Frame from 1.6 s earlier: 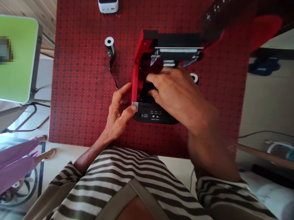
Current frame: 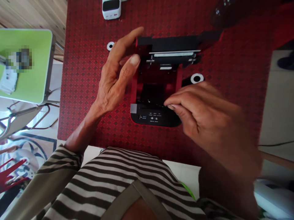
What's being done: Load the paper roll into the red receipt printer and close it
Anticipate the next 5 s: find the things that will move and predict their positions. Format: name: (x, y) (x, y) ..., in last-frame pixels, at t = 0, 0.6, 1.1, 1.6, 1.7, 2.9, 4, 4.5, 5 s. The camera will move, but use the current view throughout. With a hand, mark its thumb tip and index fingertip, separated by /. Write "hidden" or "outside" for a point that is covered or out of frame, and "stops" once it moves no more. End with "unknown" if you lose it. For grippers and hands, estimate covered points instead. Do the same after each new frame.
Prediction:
red and black receipt printer with hinged lid: (158, 77) (158, 89) (158, 89) (157, 91) (157, 91) (159, 90) (158, 77) stops
thinner black paper roll with white ends: (153, 93) hidden hidden hidden hidden hidden (149, 92) (151, 90) (240, 105)
left hand: (134, 61)/(154, 30) (136, 102)/(142, 98) (139, 118)/(141, 99) (130, 107)/(128, 86) (131, 107)/(129, 86) (135, 105)/(131, 87) (134, 108)/(132, 89) stops
right hand: (171, 102)/(160, 112) (168, 111)/(156, 111) (160, 114)/(166, 94) (154, 126)/(161, 106) (155, 126)/(162, 108) (171, 128)/(166, 114) (154, 90)/(150, 89) (147, 91)/(150, 92) (213, 107)/(215, 105)

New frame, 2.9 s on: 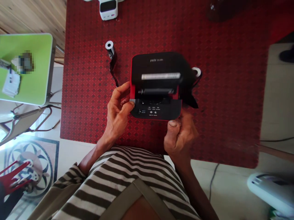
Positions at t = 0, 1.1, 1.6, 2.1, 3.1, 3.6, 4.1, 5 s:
red and black receipt printer with hinged lid: (157, 84) (156, 72) stops
thinner black paper roll with white ends: hidden (148, 88) (150, 86) (236, 94) (183, 100) stops
thicker black paper roll with white ends: (196, 73) (196, 73) (196, 73) (196, 73) (196, 73) (192, 73) (206, 81) (149, 84)
right hand: (171, 121)/(166, 109) (153, 85)/(148, 85) (146, 87)/(149, 88) (210, 98)/(213, 96) unknown

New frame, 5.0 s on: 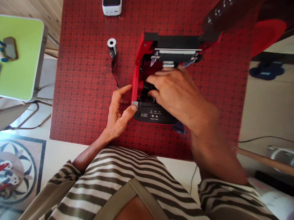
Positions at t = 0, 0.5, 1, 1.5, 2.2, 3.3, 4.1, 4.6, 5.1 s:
red and black receipt printer with hinged lid: (158, 71) (158, 71) (158, 71) (159, 86) (159, 90) (158, 90) (159, 81) (161, 78) (161, 78)
thicker black paper roll with white ends: (149, 87) (152, 88) (154, 88) (154, 94) hidden hidden (152, 90) (152, 90) (147, 87)
left hand: (135, 106)/(132, 87) (135, 106)/(132, 86) (131, 96)/(129, 68) (138, 73)/(144, 54) (141, 116)/(150, 99) (135, 106)/(131, 81) stops
right hand: (150, 90)/(144, 92) (165, 101)/(145, 97) (165, 93)/(154, 99) (166, 107)/(158, 109) (174, 109)/(171, 91) (169, 120)/(178, 103) (167, 121)/(175, 106) (162, 87)/(151, 88) (147, 85)/(140, 86)

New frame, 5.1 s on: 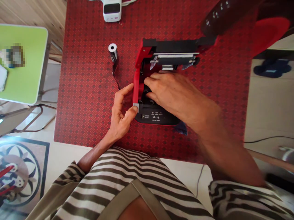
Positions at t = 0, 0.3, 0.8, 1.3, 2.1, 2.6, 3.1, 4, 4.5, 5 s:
thinner black paper roll with white ends: (186, 107) (186, 107) (186, 107) (186, 107) (186, 107) (186, 107) (185, 106) (150, 89) (151, 89) (153, 92)
thicker black paper roll with white ends: (148, 89) (151, 86) (203, 87) (227, 83) (185, 85) stops
right hand: (148, 87)/(141, 88) (153, 88)/(146, 87) (203, 85)/(183, 83) (201, 83)/(214, 77) (169, 89)/(171, 83) (188, 102)/(189, 94) (170, 108)/(171, 101) (153, 87)/(146, 92) (151, 87)/(144, 91) (161, 102)/(149, 101)

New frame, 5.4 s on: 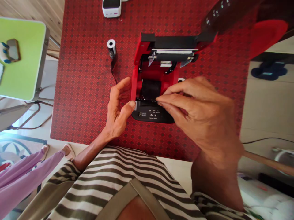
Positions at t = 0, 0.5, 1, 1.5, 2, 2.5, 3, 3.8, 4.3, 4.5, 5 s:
red and black receipt printer with hinged lid: (157, 76) (159, 85) (158, 88) (158, 89) (158, 75) stops
thinner black paper roll with white ends: (151, 89) (153, 90) hidden hidden hidden hidden hidden (151, 93) (148, 88) (152, 87) (216, 106)
left hand: (133, 104)/(131, 79) (136, 72)/(151, 53) (135, 105)/(144, 96) (135, 111)/(142, 99) (132, 109)/(124, 85) (134, 106)/(131, 84) (135, 105)/(131, 83) unknown
right hand: (160, 97)/(150, 105) (167, 110)/(148, 106) (164, 113)/(149, 100) (166, 114)/(165, 91) (173, 120)/(194, 98) (162, 125)/(173, 103) (162, 125)/(167, 106) (160, 91)/(154, 93) (138, 90)/(145, 91) (144, 90)/(145, 89) (192, 109)/(203, 100)

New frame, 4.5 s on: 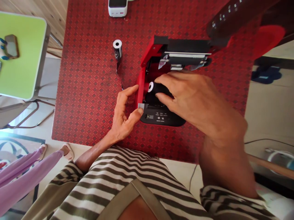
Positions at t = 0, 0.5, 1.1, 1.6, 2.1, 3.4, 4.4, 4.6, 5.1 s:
thinner black paper roll with white ends: (158, 89) (224, 110) (179, 109) (180, 109) hidden hidden hidden hidden hidden
thicker black paper roll with white ends: (191, 85) (191, 85) (191, 85) (190, 85) hidden (156, 88) (176, 89) (179, 92) (179, 89)
left hand: (142, 111)/(138, 87) (139, 110)/(136, 86) (140, 111)/(139, 86) (139, 109)/(139, 87) (140, 110)/(138, 86) (142, 111)/(137, 88) (140, 106)/(136, 86) (144, 96)/(138, 68) (160, 56)/(159, 33)
right hand: (149, 92)/(150, 91) (199, 113)/(211, 103) (168, 114)/(170, 103) (174, 94)/(179, 82) (266, 144)/(217, 113) (155, 86)/(152, 94) (177, 95)/(160, 100) (170, 109)/(156, 113) (169, 114)/(160, 109)

